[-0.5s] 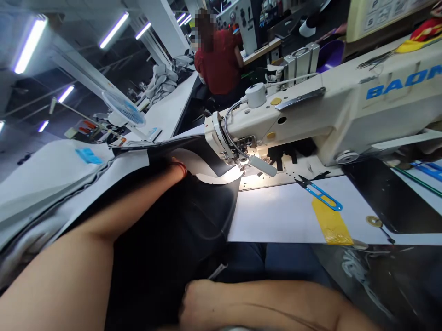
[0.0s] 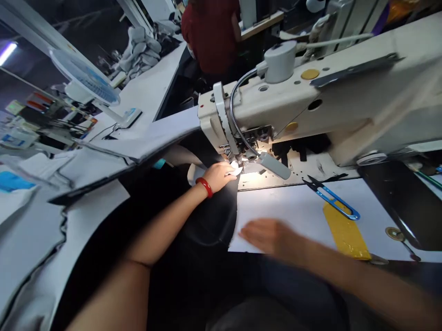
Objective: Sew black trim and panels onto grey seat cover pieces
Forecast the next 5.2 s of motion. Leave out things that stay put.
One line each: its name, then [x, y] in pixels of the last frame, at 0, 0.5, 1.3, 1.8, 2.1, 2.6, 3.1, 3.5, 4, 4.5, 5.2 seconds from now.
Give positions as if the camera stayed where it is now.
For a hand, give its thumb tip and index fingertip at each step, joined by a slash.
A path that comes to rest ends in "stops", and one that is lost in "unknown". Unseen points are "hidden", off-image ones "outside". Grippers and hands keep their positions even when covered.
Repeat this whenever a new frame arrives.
grey and black seat cover: [117, 221] [138, 221] [152, 214] [164, 212] [149, 215] [141, 216] [138, 231] [147, 225] [154, 222] [153, 223] [157, 235]
left hand: [233, 176]/[236, 173] [222, 176]/[235, 174] [236, 178]/[238, 177] [240, 177]/[239, 180] [240, 178]/[239, 178] [236, 176]/[241, 173] [234, 184]/[236, 183] [237, 178]/[238, 177] [239, 179]/[242, 179] [237, 174]/[243, 175] [234, 172]/[238, 174]
right hand: [244, 241]/[238, 242] [246, 214]/[242, 222] [243, 207]/[237, 204] [238, 203]/[233, 202] [237, 198]/[233, 199] [234, 198]/[230, 198] [247, 215]/[233, 212] [240, 201]/[231, 199] [237, 203]/[228, 197] [243, 193]/[231, 193] [245, 192]/[238, 177]

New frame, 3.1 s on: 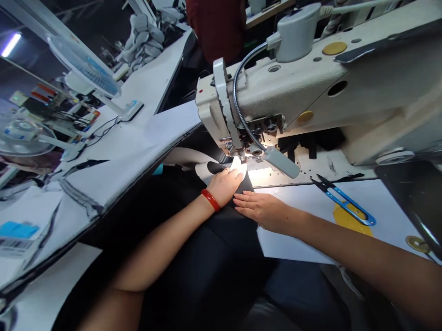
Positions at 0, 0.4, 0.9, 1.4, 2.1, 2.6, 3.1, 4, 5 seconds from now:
grey and black seat cover: [131, 225] [141, 220] [149, 217] [148, 218] [152, 230] [151, 225] [154, 233] [157, 228] [173, 193]
left hand: [235, 180]/[238, 178] [239, 173]/[240, 173] [241, 175]/[244, 175] [239, 170]/[245, 171] [236, 167]/[240, 169] [238, 166]/[237, 169] [240, 168]/[239, 172] [236, 174]/[243, 170] [242, 168]/[244, 169]
right hand: [247, 213]/[233, 210] [241, 198]/[231, 195] [237, 201]/[229, 193] [245, 190]/[232, 189] [246, 189]/[240, 172] [244, 178]/[241, 170] [249, 176]/[246, 178] [241, 214]/[235, 201] [193, 230]/[187, 214]

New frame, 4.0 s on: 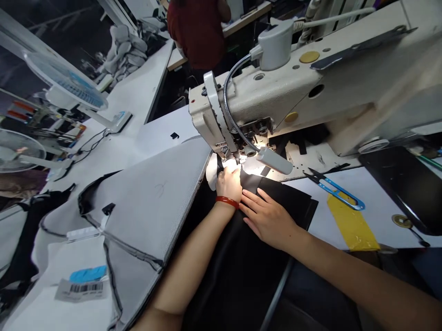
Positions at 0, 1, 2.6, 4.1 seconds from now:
grey and black seat cover: [162, 239] [174, 202] [177, 163] [178, 158]
right hand: [243, 215]/[236, 202] [198, 236]/[190, 221] [173, 274]/[205, 249] [227, 204]/[224, 201]

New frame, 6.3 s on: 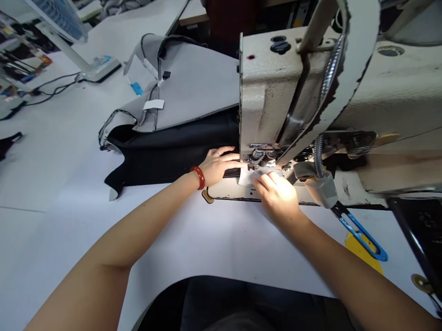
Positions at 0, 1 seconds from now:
left hand: [222, 166]/[244, 166] [214, 139]/[219, 108]

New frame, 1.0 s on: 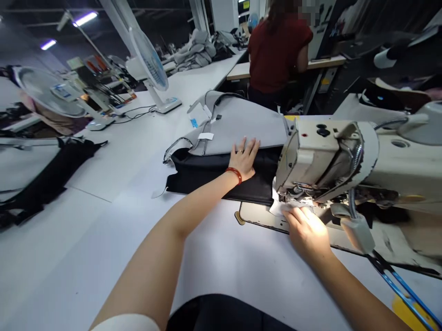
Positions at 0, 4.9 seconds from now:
grey and black seat cover: [228, 147] [108, 308]
left hand: [252, 168]/[261, 145] [135, 317]/[141, 320]
right hand: [293, 217]/[282, 215] outside

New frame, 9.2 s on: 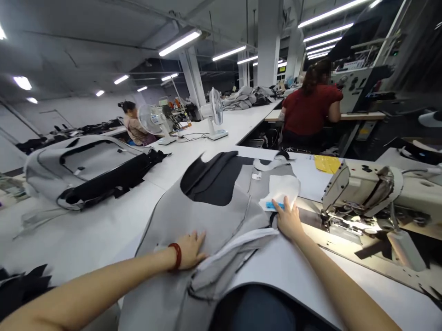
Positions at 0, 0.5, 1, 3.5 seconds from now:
grey and black seat cover: [214, 221] [196, 229] [189, 230] hidden
left hand: [205, 245]/[201, 229] [229, 190]/[228, 183] [266, 259]/[275, 241] unknown
right hand: [279, 212]/[273, 200] [243, 237]/[250, 204] unknown

